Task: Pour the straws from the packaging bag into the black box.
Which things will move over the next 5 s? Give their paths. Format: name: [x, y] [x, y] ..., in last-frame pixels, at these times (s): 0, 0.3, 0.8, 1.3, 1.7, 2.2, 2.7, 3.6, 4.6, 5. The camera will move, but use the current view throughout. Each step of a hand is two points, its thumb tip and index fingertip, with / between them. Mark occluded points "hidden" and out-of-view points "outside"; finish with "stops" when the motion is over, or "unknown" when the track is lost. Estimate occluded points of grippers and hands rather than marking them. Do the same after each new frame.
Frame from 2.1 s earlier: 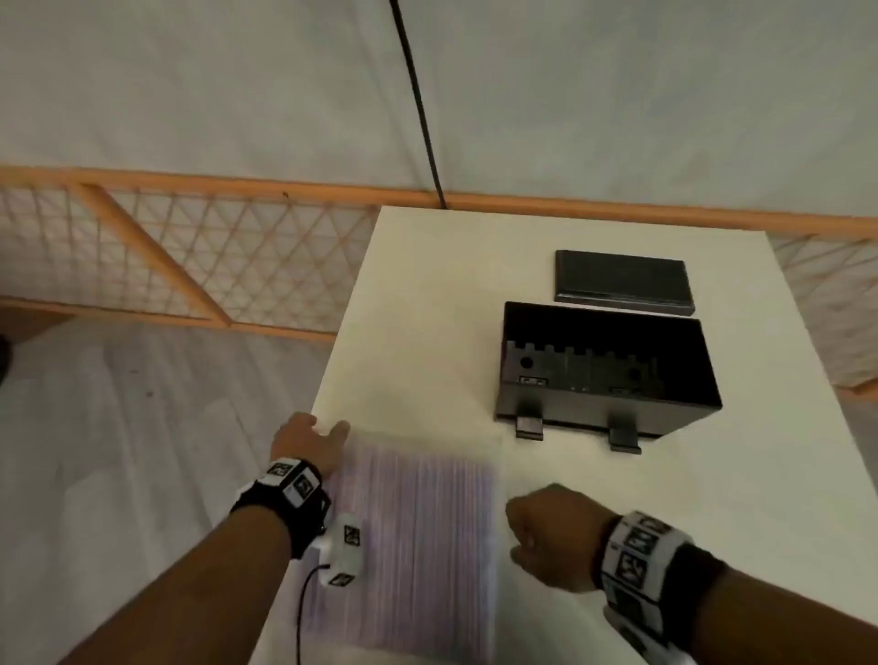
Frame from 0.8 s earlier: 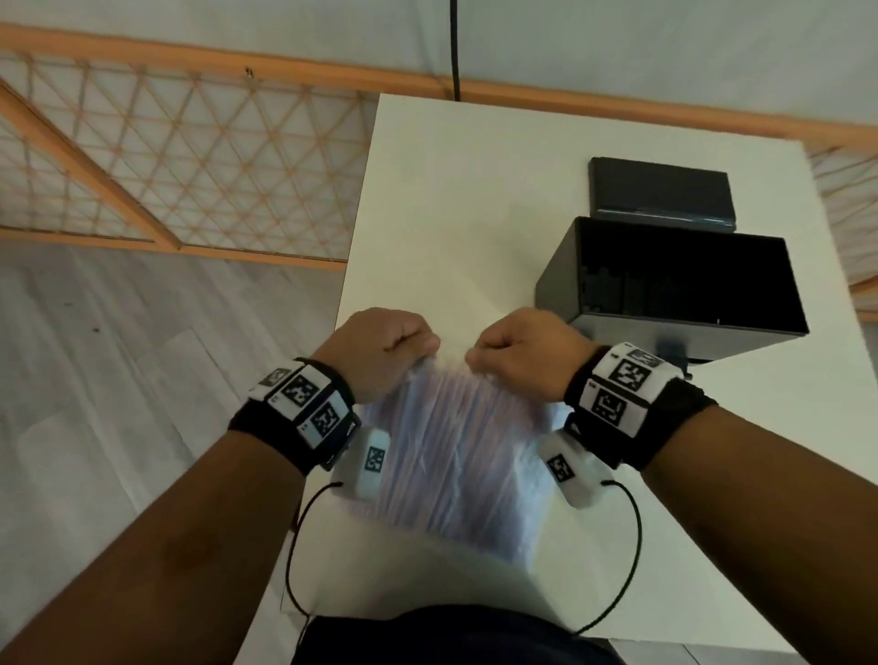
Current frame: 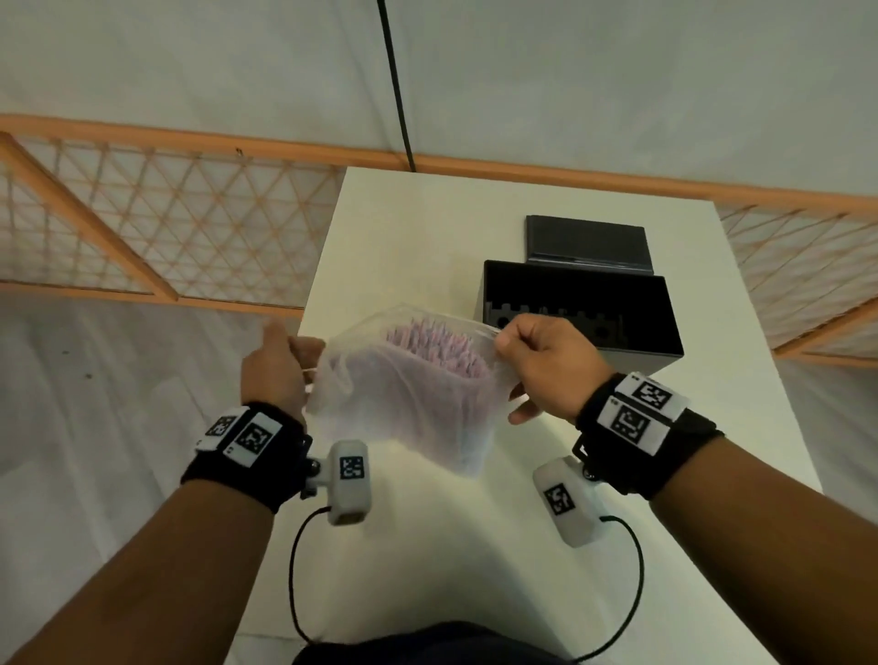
clear plastic packaging bag: [412, 388] [389, 367] [323, 298] [508, 263] [584, 220] [588, 169] [557, 208] [558, 216] [547, 226] [521, 216]
bunch of pink and blue striped straws: [425, 384] [388, 358] [314, 291] [519, 258] [589, 223] [593, 166] [563, 205] [566, 217] [547, 245] [528, 238]
left hand: [274, 318]/[321, 345] [325, 361]/[349, 407] [241, 295]/[356, 310] [447, 180]/[510, 214] [606, 170]/[490, 182] [629, 211]/[576, 205] [568, 308]/[538, 244] [573, 313]/[528, 263] [549, 296]/[512, 250] [524, 300]/[509, 255]
right hand: [499, 336]/[498, 362] [443, 333]/[447, 358] [392, 300]/[401, 317] [490, 148]/[474, 222] [590, 153]/[532, 231] [573, 273]/[582, 146] [559, 310]/[568, 185] [565, 313]/[591, 216] [547, 303]/[560, 237] [533, 281]/[538, 219]

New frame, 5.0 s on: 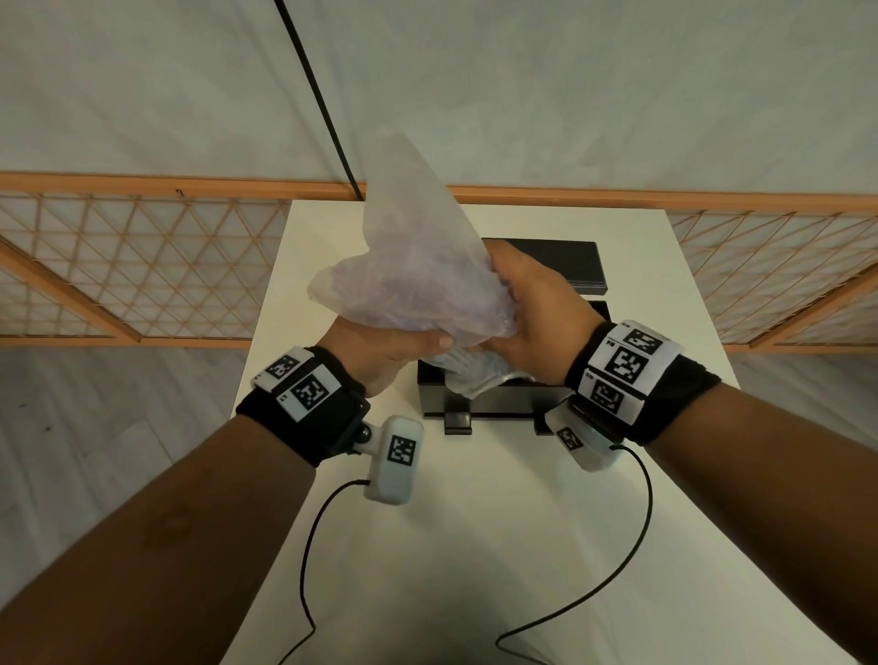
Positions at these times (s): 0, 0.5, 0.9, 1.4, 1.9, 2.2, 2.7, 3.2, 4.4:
clear plastic packaging bag: [423, 271] [435, 277] [450, 268] [442, 264] [445, 266] [442, 270] [436, 260] [417, 205] hidden
bunch of pink and blue striped straws: [432, 295] [449, 308] [457, 319] [438, 321] [428, 311] [430, 312] [441, 317] [430, 330] [458, 346]
left hand: [451, 348]/[440, 295] [441, 290]/[427, 262] [438, 230]/[434, 232] [401, 242]/[423, 237] [375, 212]/[408, 226] [400, 216]/[410, 211] [411, 252]/[441, 260] [324, 241]/[411, 248] unknown
right hand: [456, 330]/[457, 263] [468, 352]/[468, 265] [468, 269]/[477, 229] [472, 213]/[484, 224] [444, 243]/[475, 178] [438, 175]/[454, 186] [426, 143]/[455, 182] [429, 68]/[446, 124] unknown

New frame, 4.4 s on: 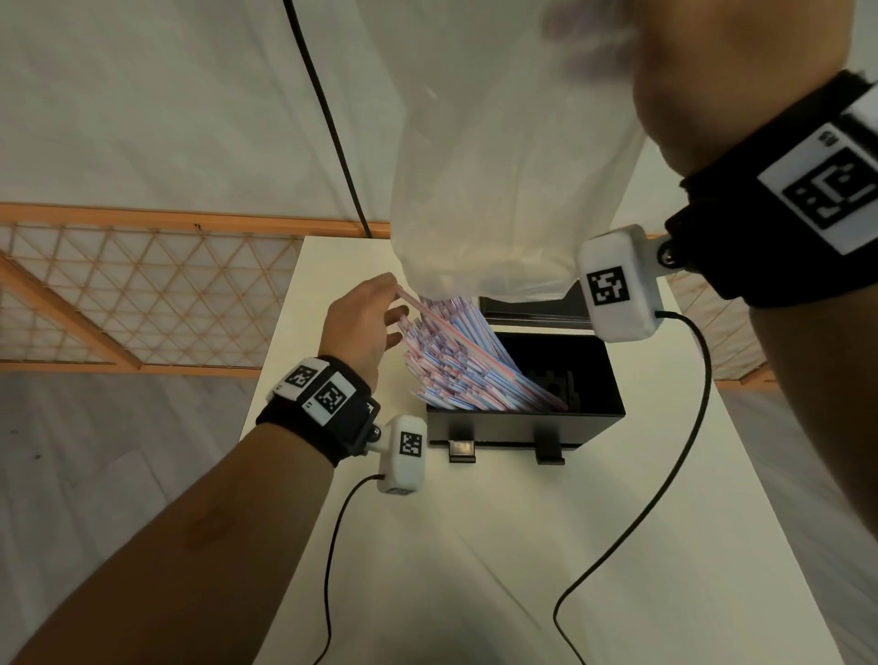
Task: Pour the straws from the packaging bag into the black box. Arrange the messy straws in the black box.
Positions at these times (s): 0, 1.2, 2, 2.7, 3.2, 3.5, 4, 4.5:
clear plastic packaging bag: hidden hidden [419, 270] [371, 402] [389, 434] [385, 435] [384, 436] [370, 435]
bunch of pink and blue striped straws: [464, 361] [464, 361] [464, 361] [464, 361] [468, 362] [459, 396] [452, 419] [447, 416]
open black box: [524, 392] [524, 392] [524, 392] [524, 392] [529, 396] [532, 430] [544, 460] [549, 465]

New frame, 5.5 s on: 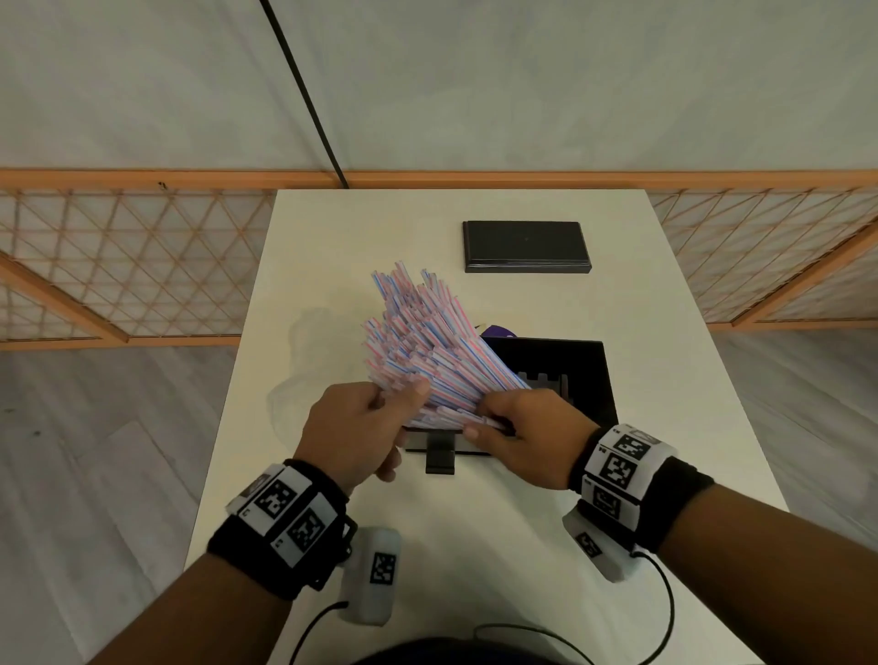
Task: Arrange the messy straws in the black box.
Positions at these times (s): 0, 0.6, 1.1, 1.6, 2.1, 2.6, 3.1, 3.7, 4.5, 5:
bunch of pink and blue striped straws: [431, 351] [440, 349] [442, 352] [441, 355] [441, 349] [440, 349] [444, 351] [444, 346] [445, 343] [451, 352]
left hand: [424, 377]/[407, 423] [438, 375]/[435, 417] [405, 347]/[387, 412] [390, 356]/[385, 416] [401, 401]/[408, 424] [421, 393]/[417, 426] [411, 374]/[402, 416] [430, 357]/[427, 341] [442, 389]/[403, 365] [441, 391]/[407, 372]
right hand: [464, 427]/[487, 434] [465, 427]/[494, 444] [483, 431]/[504, 413] [461, 444]/[492, 442] [450, 432]/[459, 430] [449, 437]/[476, 425] [453, 439]/[481, 438] [428, 435]/[471, 426] [457, 428]/[473, 431] [516, 410]/[546, 398]

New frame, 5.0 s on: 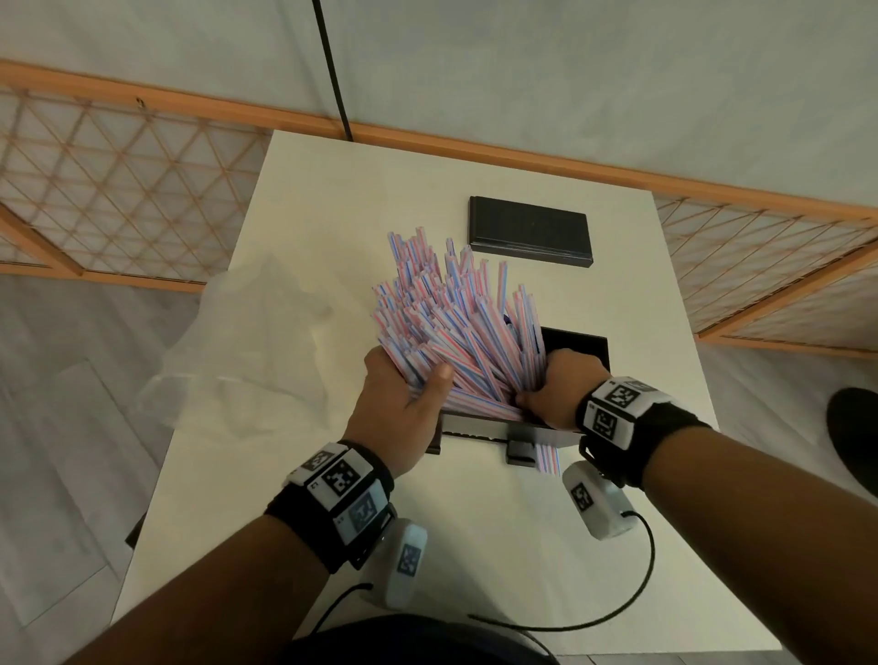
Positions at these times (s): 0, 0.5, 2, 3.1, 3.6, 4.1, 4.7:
left hand: [448, 369]/[407, 345] [436, 359]/[411, 338] [434, 339]/[408, 322] [413, 334]/[390, 338] [447, 349]/[393, 347] [395, 324]/[387, 318] [430, 317]/[397, 318]
right hand: [512, 396]/[543, 387] [494, 336]/[500, 329] [484, 402]/[500, 416] [436, 421]/[472, 418] [434, 420]/[482, 420] [451, 429]/[495, 434] [441, 429]/[464, 419]

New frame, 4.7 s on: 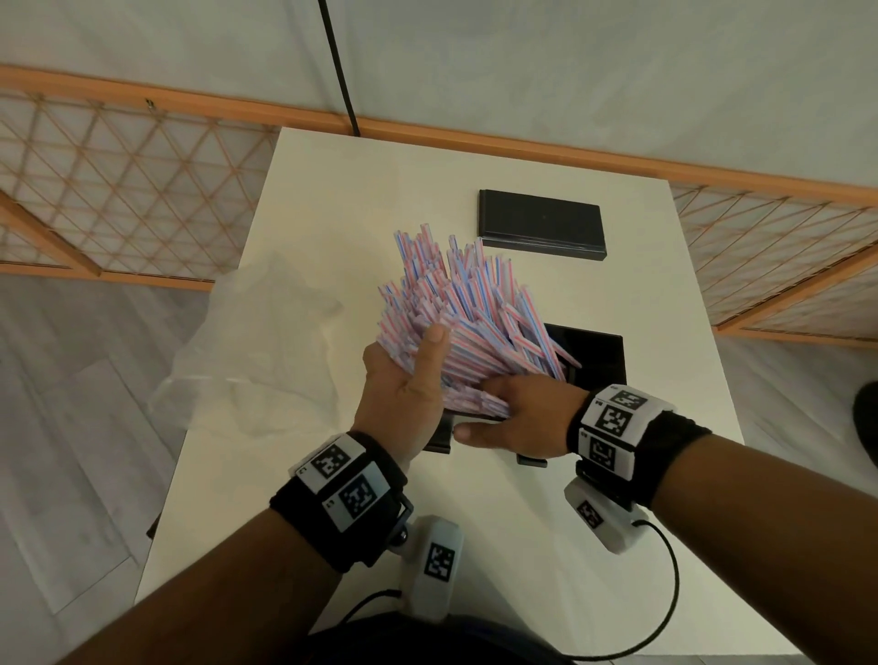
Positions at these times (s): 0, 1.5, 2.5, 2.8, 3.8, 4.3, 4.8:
bunch of pink and blue striped straws: [464, 324] [467, 324] [470, 329] [472, 328] [477, 334] stops
left hand: [437, 317]/[405, 317] [432, 328]/[426, 307] [431, 332]/[425, 331] [406, 301]/[382, 305] [400, 299]/[385, 328] [401, 299]/[385, 317] [395, 313]/[389, 320]
right hand: [450, 430]/[473, 419] [445, 425]/[471, 408] [442, 438]/[493, 426] [436, 435]/[480, 424] [456, 447]/[485, 432] [449, 437]/[481, 435] [442, 443]/[447, 411]

